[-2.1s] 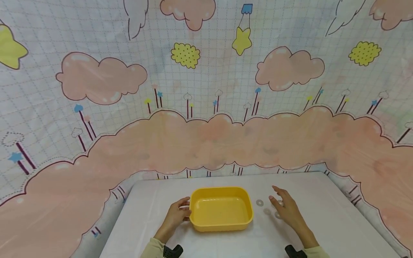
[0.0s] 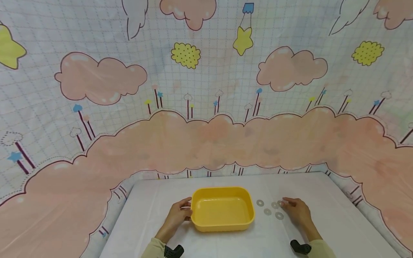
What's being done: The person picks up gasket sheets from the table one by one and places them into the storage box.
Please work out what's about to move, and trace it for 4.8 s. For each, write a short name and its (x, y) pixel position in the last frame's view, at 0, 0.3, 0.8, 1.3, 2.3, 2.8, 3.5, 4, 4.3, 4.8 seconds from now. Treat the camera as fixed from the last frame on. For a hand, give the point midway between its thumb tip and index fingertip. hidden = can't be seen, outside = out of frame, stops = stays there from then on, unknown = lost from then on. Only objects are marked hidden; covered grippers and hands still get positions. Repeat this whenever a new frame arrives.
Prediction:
silver metal ring gasket: (281, 204) (281, 203) (283, 204) (283, 200) (266, 190) (259, 188) (242, 191) (232, 192) (226, 193) (216, 196)
right hand: (278, 201) (278, 203) (281, 204) (280, 198) (265, 188) (256, 185) (241, 189) (230, 190) (224, 190) (214, 194)

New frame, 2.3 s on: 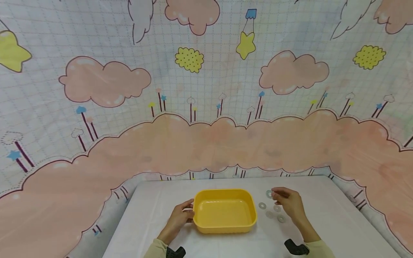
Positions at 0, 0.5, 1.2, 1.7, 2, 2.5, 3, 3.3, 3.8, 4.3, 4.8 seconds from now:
silver metal ring gasket: (270, 193) (262, 191) (245, 194) (235, 195) (229, 196) (219, 199) (214, 199) (211, 199) (209, 203) (210, 209) (211, 207)
right hand: (268, 191) (259, 188) (244, 192) (233, 193) (227, 193) (217, 197) (211, 196) (208, 197) (207, 201) (209, 202) (214, 197)

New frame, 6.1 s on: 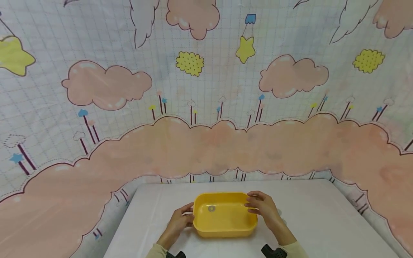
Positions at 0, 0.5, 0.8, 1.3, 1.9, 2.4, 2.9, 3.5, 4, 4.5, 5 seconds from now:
right hand: (243, 196) (255, 197) (260, 198) (268, 201) (275, 205) (276, 207) (276, 206) (274, 210) (276, 210) (280, 209) (278, 203)

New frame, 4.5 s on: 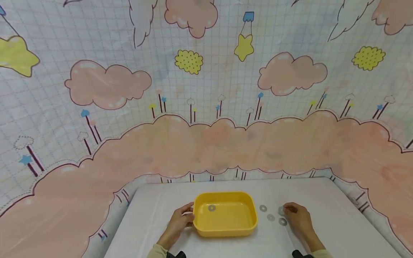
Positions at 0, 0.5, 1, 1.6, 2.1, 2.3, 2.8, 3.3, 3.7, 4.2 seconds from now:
silver metal ring gasket: (281, 211) (280, 204) (275, 200) (265, 198) (251, 199) (247, 198) (237, 198) (228, 199) (222, 199) (223, 201)
right hand: (279, 209) (278, 203) (272, 197) (263, 196) (249, 196) (245, 196) (235, 196) (226, 197) (220, 197) (221, 200)

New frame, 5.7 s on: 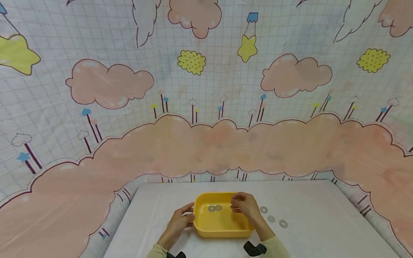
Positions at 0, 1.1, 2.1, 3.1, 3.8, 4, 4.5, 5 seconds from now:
silver metal ring gasket: (283, 224) (283, 224) (283, 224) (283, 224) (286, 232) (286, 232) (286, 227) (283, 220)
right hand: (227, 200) (251, 198) (275, 211) (279, 216) (280, 231) (280, 232) (283, 227) (282, 221)

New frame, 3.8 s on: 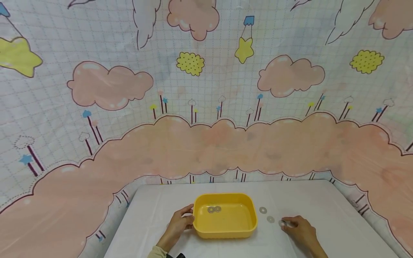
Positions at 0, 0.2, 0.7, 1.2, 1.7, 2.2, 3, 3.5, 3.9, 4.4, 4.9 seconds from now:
silver metal ring gasket: (283, 223) (283, 223) (283, 218) (280, 212) (274, 206) (264, 201) (244, 199) (234, 199) (224, 199) (218, 201) (212, 205)
right hand: (277, 223) (278, 224) (280, 219) (279, 214) (270, 203) (261, 198) (242, 196) (232, 197) (222, 197) (216, 200) (210, 203)

